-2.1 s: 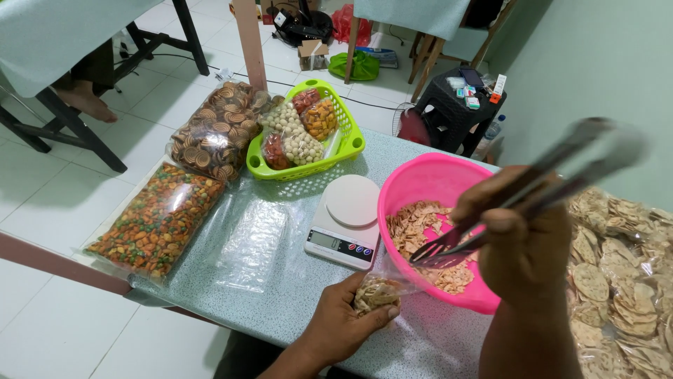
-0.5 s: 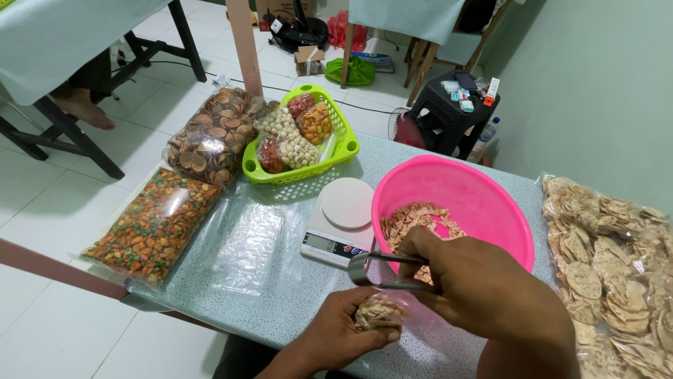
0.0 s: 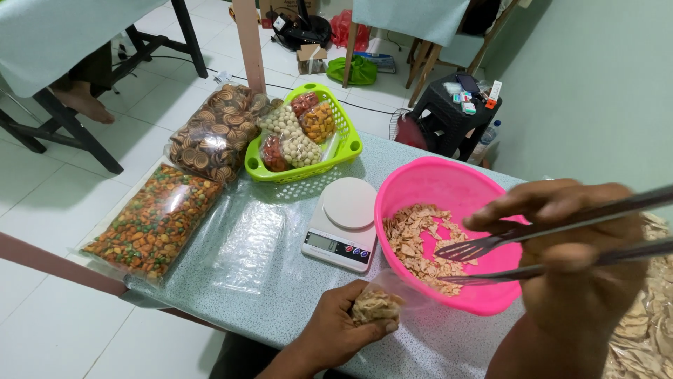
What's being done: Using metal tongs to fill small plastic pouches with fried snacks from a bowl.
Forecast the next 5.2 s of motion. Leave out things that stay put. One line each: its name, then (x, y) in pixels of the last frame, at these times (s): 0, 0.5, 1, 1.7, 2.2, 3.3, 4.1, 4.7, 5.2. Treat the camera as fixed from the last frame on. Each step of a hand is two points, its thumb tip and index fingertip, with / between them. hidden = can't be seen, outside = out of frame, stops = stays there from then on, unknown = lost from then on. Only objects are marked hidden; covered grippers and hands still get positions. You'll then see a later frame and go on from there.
metal tongs: (568, 242) (551, 244) (510, 231) (419, 244) (426, 236) (555, 243) (398, 238) (565, 236) (629, 257)
small clear plastic pouch: (379, 303) (375, 297) (373, 293) (368, 295) (369, 297) (377, 295) (371, 297) (368, 288) (354, 282)
left hand: (396, 326)/(392, 307) (394, 316)/(388, 293) (392, 312)/(387, 289) (388, 310)/(378, 290) (389, 313)/(380, 293) (391, 314)/(387, 288) (389, 310)/(383, 289) (383, 303)/(375, 271) (350, 276)/(346, 271)
right hand: (550, 248)/(546, 209) (561, 249)/(534, 223) (458, 243)/(465, 224) (380, 281)/(384, 244) (378, 255)/(394, 239) (546, 221)/(546, 212) (360, 255)/(376, 256) (649, 210)/(610, 208) outside/(639, 216)

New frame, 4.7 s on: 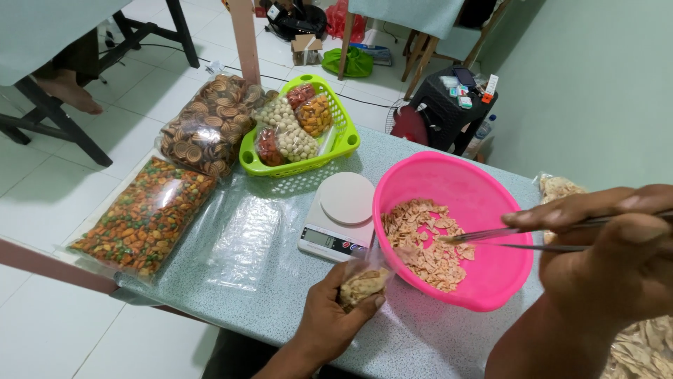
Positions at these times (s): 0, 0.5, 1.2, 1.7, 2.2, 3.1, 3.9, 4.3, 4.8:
metal tongs: (568, 234) (616, 260) (489, 319) (576, 365) (584, 369) (494, 235) (455, 196) stops
small clear plastic pouch: (365, 284) (350, 278) (342, 180) (346, 186) (346, 186) (355, 275) (402, 318) (412, 319) (423, 323)
pink plastic bowl of fried snacks: (452, 230) (452, 230) (471, 224) stops
left hand: (380, 299)/(372, 267) (347, 272)/(343, 267) (332, 177)/(335, 181) (309, 186)/(291, 184) (303, 182)/(288, 181) (357, 226)/(356, 235) (403, 276)/(405, 283) (417, 279)/(419, 287) (422, 302)/(428, 296)
right hand: (655, 209)/(613, 206) outside/(641, 213) (457, 303)/(483, 307) (551, 319)/(557, 331) (662, 365)/(578, 315) (496, 211)/(521, 210) (568, 303)/(614, 294) (528, 276)/(579, 257) (401, 335)/(421, 310)

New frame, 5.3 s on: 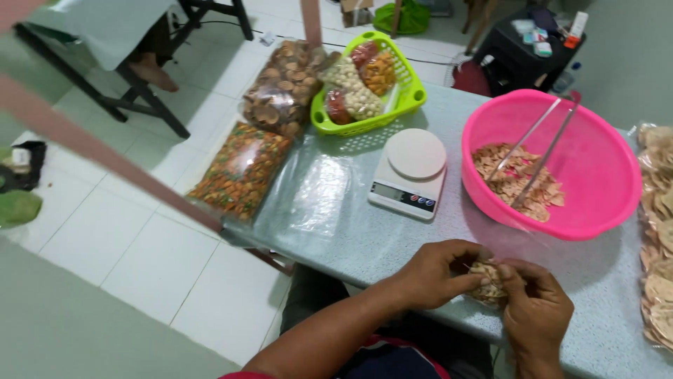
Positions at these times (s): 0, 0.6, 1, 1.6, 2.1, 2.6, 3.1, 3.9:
small clear plastic pouch: (488, 284) (495, 282) (490, 285) (466, 264) (467, 266) (468, 269) (484, 283) (480, 285)
left hand: (481, 280)/(488, 256) (365, 304)/(351, 279) (384, 376)/(407, 350) (469, 287)/(472, 249) (478, 289)/(477, 272) (477, 295)/(482, 269) (479, 265)/(478, 272) (473, 303)/(479, 266)
right hand: (503, 266)/(506, 265) (514, 257)/(515, 258) (510, 261)/(512, 262) (485, 280)/(501, 247) (474, 282)/(485, 257) (498, 277)/(492, 270) (524, 279)/(539, 276) (480, 306)/(501, 273)

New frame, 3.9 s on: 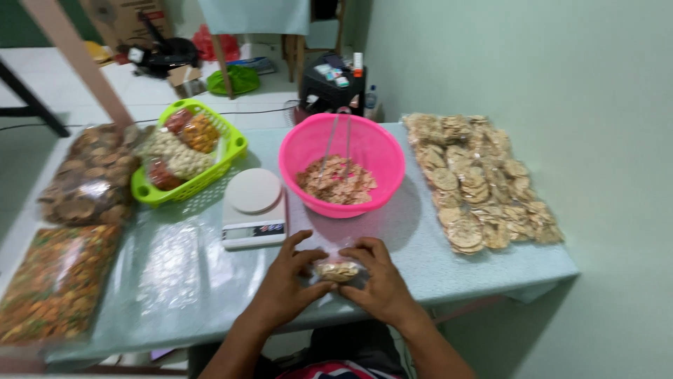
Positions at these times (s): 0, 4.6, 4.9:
small clear plastic pouch: hidden (170, 249) (204, 259)
left hand: (332, 288)/(326, 255) (158, 252)/(150, 240) (254, 266)/(258, 251)
right hand: (339, 287)/(342, 252) (384, 244)/(387, 240) (346, 276)/(334, 253)

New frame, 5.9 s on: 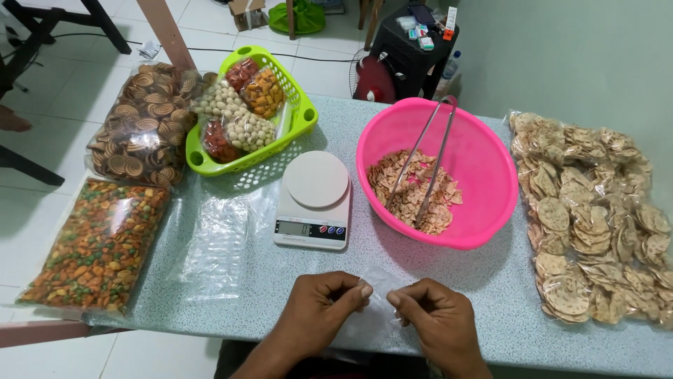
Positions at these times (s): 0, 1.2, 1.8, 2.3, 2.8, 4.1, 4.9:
metal tongs: (426, 161) (426, 161) (426, 161) (426, 161) (426, 161) (423, 160) (455, 136)
small clear plastic pouch: (376, 311) (382, 307) (393, 303) (399, 301) (388, 291) (382, 291) (381, 289)
left hand: (369, 290)/(369, 300) (382, 305)/(385, 274) (387, 315)/(397, 312) (386, 315)/(391, 314) (384, 306)/(387, 305) (378, 305)/(380, 305) (380, 304)/(385, 299)
right hand: (390, 296)/(393, 304) (396, 314)/(392, 305) (402, 324)/(397, 280) (406, 319)/(403, 314) (437, 274)/(449, 228) (412, 178)/(429, 163) (430, 148)/(437, 136)

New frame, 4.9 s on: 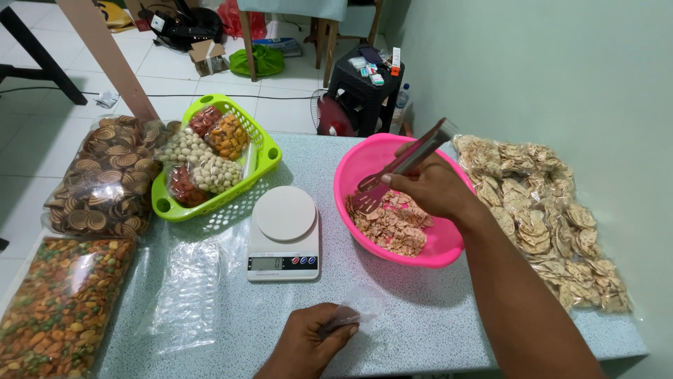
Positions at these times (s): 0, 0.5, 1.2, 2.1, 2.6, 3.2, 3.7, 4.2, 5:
metal tongs: (403, 165) (393, 181) (510, 169) (471, 207) (415, 196) (486, 179) (469, 214) (451, 223) (438, 214)
small clear plastic pouch: (355, 314) (355, 313) (372, 286) (368, 278) (368, 280) (366, 281) (365, 277) (364, 278) (358, 279)
left hand: (355, 329)/(360, 324) (355, 329)/(359, 322) (380, 291)/(382, 277) (378, 297)/(378, 276) (378, 297)/(378, 282) (378, 297)/(378, 284) (377, 298)/(376, 278) stops
right hand: (383, 178)/(388, 167) (375, 196)/(381, 195) (491, 169)/(486, 165) (445, 229)/(445, 198) (394, 214)/(405, 203) (463, 187)/(461, 179) (456, 221)/(456, 203) (438, 225)/(445, 223) (381, 286)/(375, 275)

